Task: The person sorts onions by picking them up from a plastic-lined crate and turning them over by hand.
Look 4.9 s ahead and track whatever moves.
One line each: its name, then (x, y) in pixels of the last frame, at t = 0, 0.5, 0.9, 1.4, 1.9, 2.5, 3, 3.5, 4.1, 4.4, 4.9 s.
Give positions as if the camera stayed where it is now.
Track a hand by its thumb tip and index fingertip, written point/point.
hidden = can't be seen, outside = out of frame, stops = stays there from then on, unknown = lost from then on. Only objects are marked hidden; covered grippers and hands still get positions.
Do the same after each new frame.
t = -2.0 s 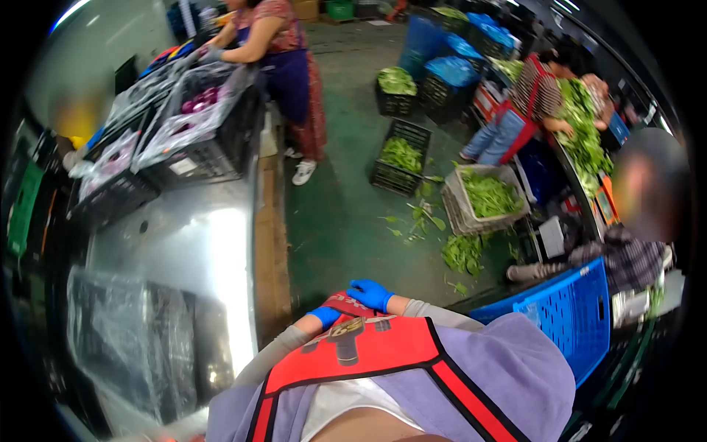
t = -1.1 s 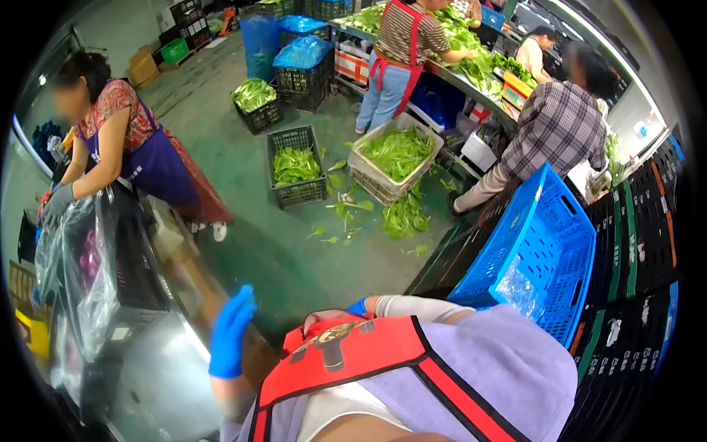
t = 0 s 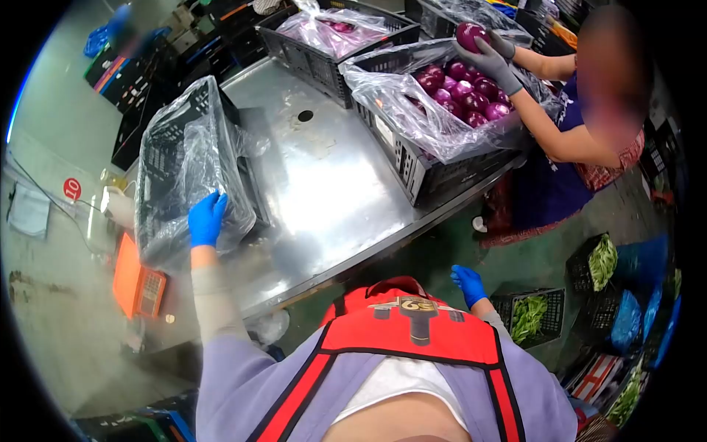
empty black crate with plastic liner: (193, 171) (213, 172) (241, 154) (235, 153) stops
large peeled red onion: hidden hidden hidden (412, 80) (398, 94) (394, 101) (377, 65) (361, 72) (367, 73) stops
left hand: (228, 198)/(216, 192) (276, 187)/(255, 194) (317, 197)/(293, 200) (425, 155)/(413, 116) (401, 169)/(395, 134) (348, 78)/(346, 64) (356, 84)/(360, 88) (362, 81)/(349, 71) (382, 102)/(345, 64) (382, 106)/(347, 66) (377, 97)/(349, 62)
right hand: (455, 268)/(453, 269) (437, 224)/(432, 211) (428, 126)/(430, 108) (426, 181)/(410, 165) (398, 106)/(389, 81) (398, 114)/(392, 88) (385, 80)/(378, 50) (375, 99)/(365, 55) (380, 93)/(374, 52) stops

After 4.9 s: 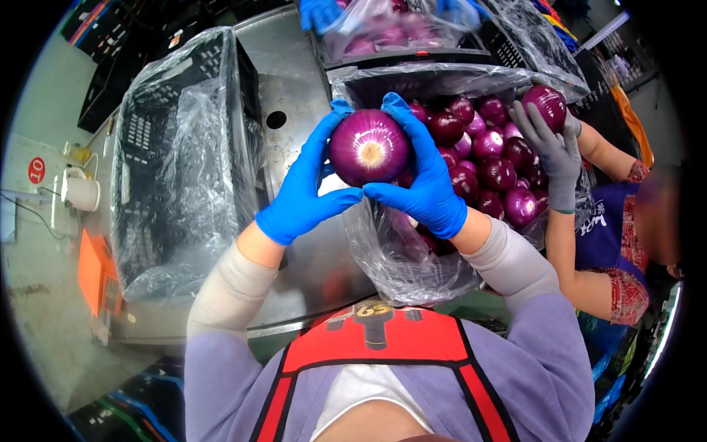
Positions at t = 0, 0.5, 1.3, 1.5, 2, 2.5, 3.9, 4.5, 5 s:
large peeled red onion: (369, 149) (362, 153) (362, 158) (357, 158) (217, 116) (198, 198) (220, 232) stops
dark peeled red onion: hidden hidden hidden hidden (411, 161) (414, 178) (430, 135) stops
left hand: (368, 200)/(340, 108) (367, 175)/(339, 111) (326, 137)/(343, 121) (338, 149)/(343, 124) (161, 125)/(237, 93) (211, 196)/(194, 182) (220, 246)/(222, 232) (224, 232)/(221, 223) (224, 236)/(221, 221)
right hand: (368, 194)/(392, 105) (360, 191)/(375, 115) (361, 195)/(373, 116) (363, 195)/(373, 110) (407, 180)/(399, 144) (411, 200)/(401, 159) (427, 130)/(423, 112) (420, 136)/(422, 110) (416, 143)/(422, 112)

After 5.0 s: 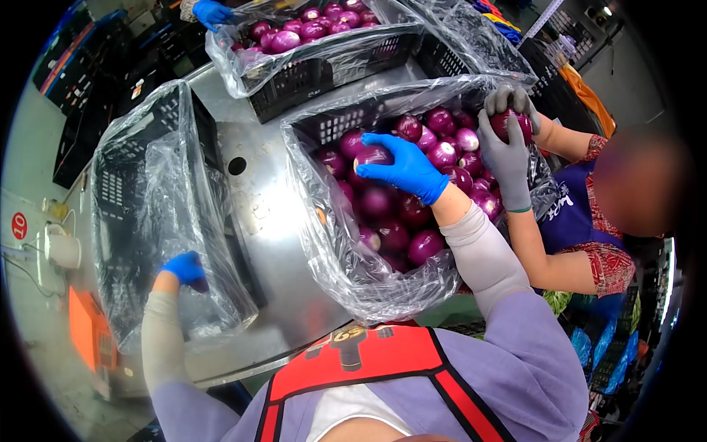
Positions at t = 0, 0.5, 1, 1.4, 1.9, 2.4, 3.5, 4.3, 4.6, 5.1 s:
plastic-lined crate of red onions: (405, 193) (405, 193) (405, 193) (405, 193) (405, 193) (405, 193) (397, 186) (418, 177) stops
large peeled red onion: (198, 280) (197, 281) (198, 282) (202, 278) (198, 274) (194, 276) (144, 235) (422, 166) stops
dark peeled red onion: (373, 162) (371, 168) (369, 171) (377, 189) (374, 191) (370, 197) (381, 197) stops
left hand: (203, 283)/(199, 269) (202, 283)/(198, 273) (205, 286)/(201, 284) (211, 277)/(207, 271) (203, 268)/(197, 259) (199, 269)/(198, 263) (126, 230)/(135, 220) (449, 178)/(425, 132) (431, 167)/(405, 134) (430, 171)/(406, 138)
right hand: (362, 171)/(366, 140) (360, 178)/(363, 146) (359, 179)/(362, 149) (360, 202)/(361, 174) (361, 203)/(360, 175) (362, 214)/(361, 183) (499, 83)/(497, 72) (442, 142)/(410, 154) stops

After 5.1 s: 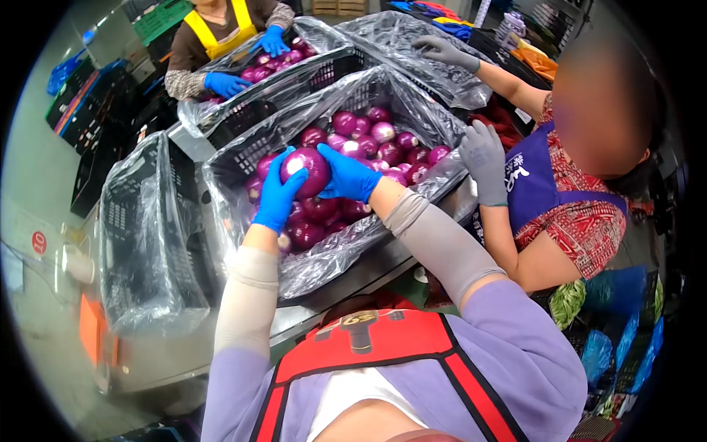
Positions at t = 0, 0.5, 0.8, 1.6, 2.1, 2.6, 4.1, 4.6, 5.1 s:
plastic-lined crate of red onions: (331, 182) (331, 182) (328, 187) (329, 199) (331, 205) (327, 204) (329, 206) stops
large peeled red onion: (305, 172) (308, 176) (307, 175) (258, 202) (269, 236) (271, 244) (267, 249) (268, 246) (258, 244)
left hand: (306, 173)/(291, 149) (311, 175)/(295, 154) (306, 168)/(295, 153) (243, 194)/(255, 185) (256, 225)/(268, 215) (258, 237)/(267, 226) (253, 239)/(265, 228) (254, 239)/(264, 223) (271, 266)/(232, 210)
right hand: (319, 144)/(304, 161) (337, 168)/(334, 163) (368, 252)/(365, 226) (340, 279)/(354, 261) (349, 293)/(356, 275) (348, 289)/(354, 270) (346, 294)/(349, 269) (333, 227)/(335, 194) (274, 228)/(258, 225)

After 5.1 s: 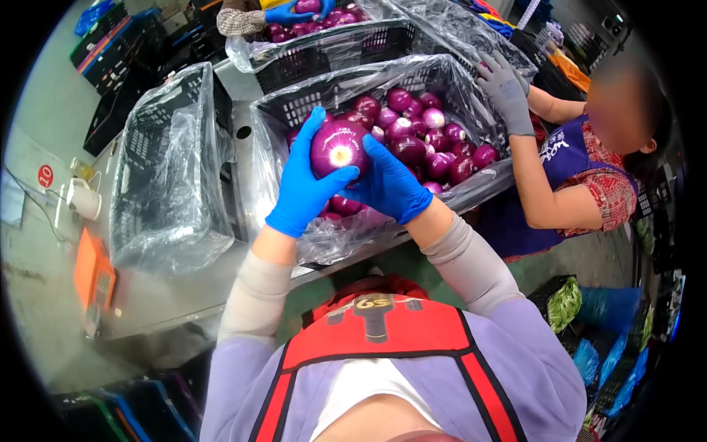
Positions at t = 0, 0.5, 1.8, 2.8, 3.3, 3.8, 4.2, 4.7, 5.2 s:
large peeled red onion: (340, 152) (374, 92) (333, 105) (473, 40) hidden hidden hidden hidden hidden
bright peeled red onion: (298, 138) (298, 138) (298, 138) (298, 138) (298, 138) (298, 138) (314, 107) (312, 84) (363, 48)
left hand: (356, 174)/(319, 114) (306, 100)/(350, 104) (293, 106)/(316, 98) (309, 107)/(298, 114) (320, 112)/(298, 114) (298, 107)/(291, 100) (288, 117)/(285, 108) (299, 120)/(274, 109) (371, 97)/(331, 63)
right hand: (366, 136)/(336, 139) (367, 122)/(388, 62) (339, 128)/(339, 71) (486, 83)/(463, 78) (485, 91)/(460, 85) (414, 40)/(403, 35) (314, 133)/(316, 107) (319, 97)/(317, 90) (383, 73)/(349, 85)

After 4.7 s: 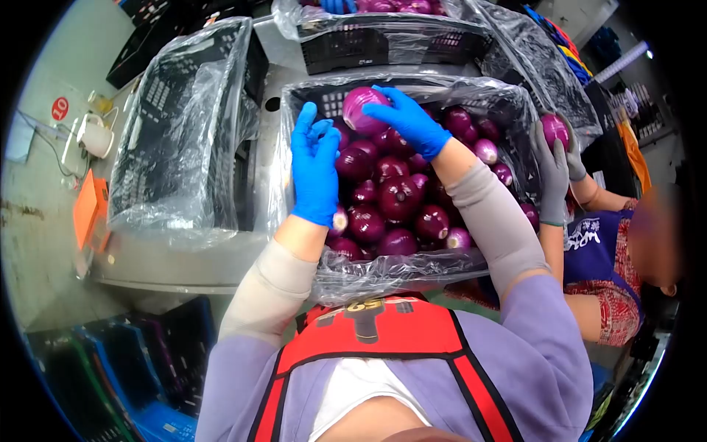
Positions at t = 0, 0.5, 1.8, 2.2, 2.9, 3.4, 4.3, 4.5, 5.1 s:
bright peeled red onion: (366, 110) (418, 126) (429, 120) (390, 137) (369, 124) (397, 140) (405, 131) (405, 135) (395, 127)
left hand: (338, 134)/(310, 108) (436, 152)/(398, 80) (375, 110)/(394, 103) (343, 107)/(400, 112) (324, 97)/(370, 92) (369, 110)/(395, 111) (395, 138)/(391, 93) (384, 136)/(386, 96) (356, 99)/(402, 112)
right hand: (369, 104)/(369, 89) (458, 112)/(411, 107) (467, 119)/(429, 104) (395, 174)/(429, 89) (416, 143)/(420, 110) (418, 121)/(413, 107) (397, 165)/(418, 91) (399, 166)/(416, 92) (399, 166)/(423, 92)

